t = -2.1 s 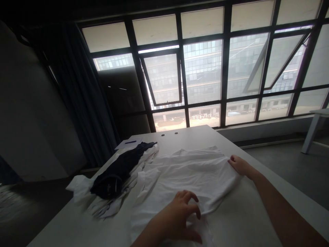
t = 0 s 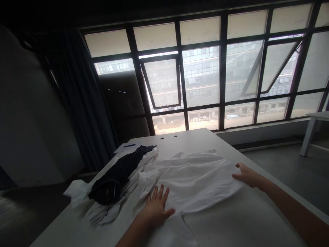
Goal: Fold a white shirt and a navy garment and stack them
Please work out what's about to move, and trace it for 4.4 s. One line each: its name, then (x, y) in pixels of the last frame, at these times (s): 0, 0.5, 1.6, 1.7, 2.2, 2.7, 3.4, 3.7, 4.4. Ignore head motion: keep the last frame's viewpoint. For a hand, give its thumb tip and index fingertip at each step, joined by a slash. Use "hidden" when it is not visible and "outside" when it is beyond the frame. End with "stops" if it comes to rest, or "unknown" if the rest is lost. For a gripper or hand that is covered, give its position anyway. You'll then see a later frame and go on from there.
white shirt: (189, 184) (195, 193) (193, 197) (194, 196) (193, 195) (198, 193) (196, 191) (196, 187) (195, 187)
left hand: (173, 211)/(169, 188) (182, 201)/(179, 184) (181, 183)/(176, 175) (180, 181)/(176, 173) (175, 184)/(173, 174) (167, 184)/(165, 175) (169, 187)/(169, 181) (175, 189)/(172, 178) (176, 183)/(172, 173)
right hand: (233, 175)/(236, 168) (218, 196)/(214, 184) (193, 178)/(197, 173) (193, 175)/(196, 172) (195, 176)/(195, 168) (170, 188)/(170, 177) (218, 173)/(221, 165) (216, 166)/(217, 159) (215, 184)/(217, 172)

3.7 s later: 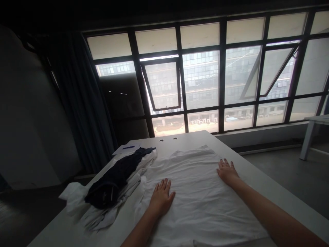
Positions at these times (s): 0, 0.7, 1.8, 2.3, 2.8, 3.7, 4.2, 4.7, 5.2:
white shirt: (195, 191) (194, 191) (198, 190) (198, 191) (200, 201) (199, 202) (199, 211) stops
left hand: (174, 193)/(171, 181) (175, 186)/(171, 176) (164, 211)/(162, 194) (164, 213)/(162, 195) (157, 240)/(161, 214) (169, 185)/(164, 176) (167, 206)/(162, 192) (191, 196)/(187, 182) (167, 191)/(160, 181)
right hand: (216, 169)/(217, 162) (215, 187)/(217, 176) (175, 218)/(174, 196) (239, 204)/(235, 188) (255, 227)/(253, 218) (217, 178)/(218, 169) (227, 200)/(226, 187) (182, 189)/(179, 180) (223, 173)/(225, 164)

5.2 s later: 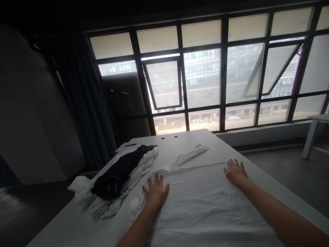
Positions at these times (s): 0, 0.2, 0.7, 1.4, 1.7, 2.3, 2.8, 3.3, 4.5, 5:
white shirt: (199, 204) (200, 203) (198, 203) (197, 202) (198, 196) (196, 186) (199, 186) (196, 186) (190, 173) (192, 174)
left hand: (167, 185)/(161, 176) (167, 185)/(161, 176) (167, 185)/(159, 177) (171, 220)/(166, 201) (173, 199)/(169, 186) (176, 184)/(173, 174) (170, 193)/(172, 181) (166, 204)/(164, 190) (163, 191)/(165, 187) (174, 208)/(175, 207)
right hand: (221, 168)/(223, 161) (200, 175)/(201, 166) (207, 176)/(209, 168) (229, 214)/(225, 195) (222, 193)/(220, 180) (212, 170)/(212, 162) (179, 189)/(180, 177) (239, 183)/(239, 173) (216, 175)/(215, 169) outside/(182, 231)

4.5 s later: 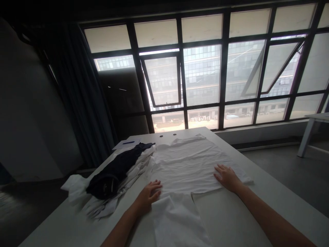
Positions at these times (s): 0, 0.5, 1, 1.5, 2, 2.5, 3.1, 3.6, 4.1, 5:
white shirt: (189, 172) (191, 173) (192, 171) (192, 172) (191, 173) (191, 172) (193, 176) (197, 192) stops
left hand: (161, 191)/(163, 186) (172, 208)/(174, 208) (168, 206)/(173, 203) (170, 199)/(169, 204) (166, 199)/(169, 198) (167, 202)/(168, 201) (165, 209)/(164, 210) (166, 207)/(166, 222) (159, 219)/(159, 213) (202, 242)/(198, 228)
right hand: (215, 174)/(214, 168) outside/(180, 233) (181, 210)/(182, 211) (186, 212)/(186, 209) outside/(181, 245) (201, 174)/(201, 176) (190, 208)/(189, 200) (193, 180)/(193, 188) unknown

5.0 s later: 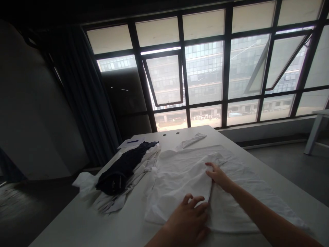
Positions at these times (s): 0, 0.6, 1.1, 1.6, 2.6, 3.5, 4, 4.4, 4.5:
left hand: (210, 234)/(206, 221) (211, 232)/(204, 229) (214, 242)/(209, 238) unknown

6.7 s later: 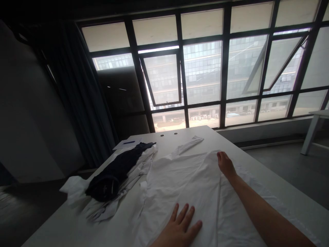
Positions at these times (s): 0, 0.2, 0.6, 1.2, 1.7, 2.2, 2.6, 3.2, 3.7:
left hand: (193, 242)/(201, 223) (193, 243)/(201, 223) (192, 241)/(201, 224) (191, 245)/(200, 226) (191, 238)/(198, 224) (188, 234)/(189, 227) (181, 242)/(186, 214) (169, 235)/(180, 212) (188, 246)/(189, 211)
right hand: (218, 156)/(217, 156) (217, 158)/(216, 158) (196, 171)/(203, 164) (198, 164)/(206, 158) (198, 169)/(199, 159) (195, 201)/(190, 182) (202, 172)/(204, 162) (183, 215)/(180, 193) (204, 173)/(207, 164)

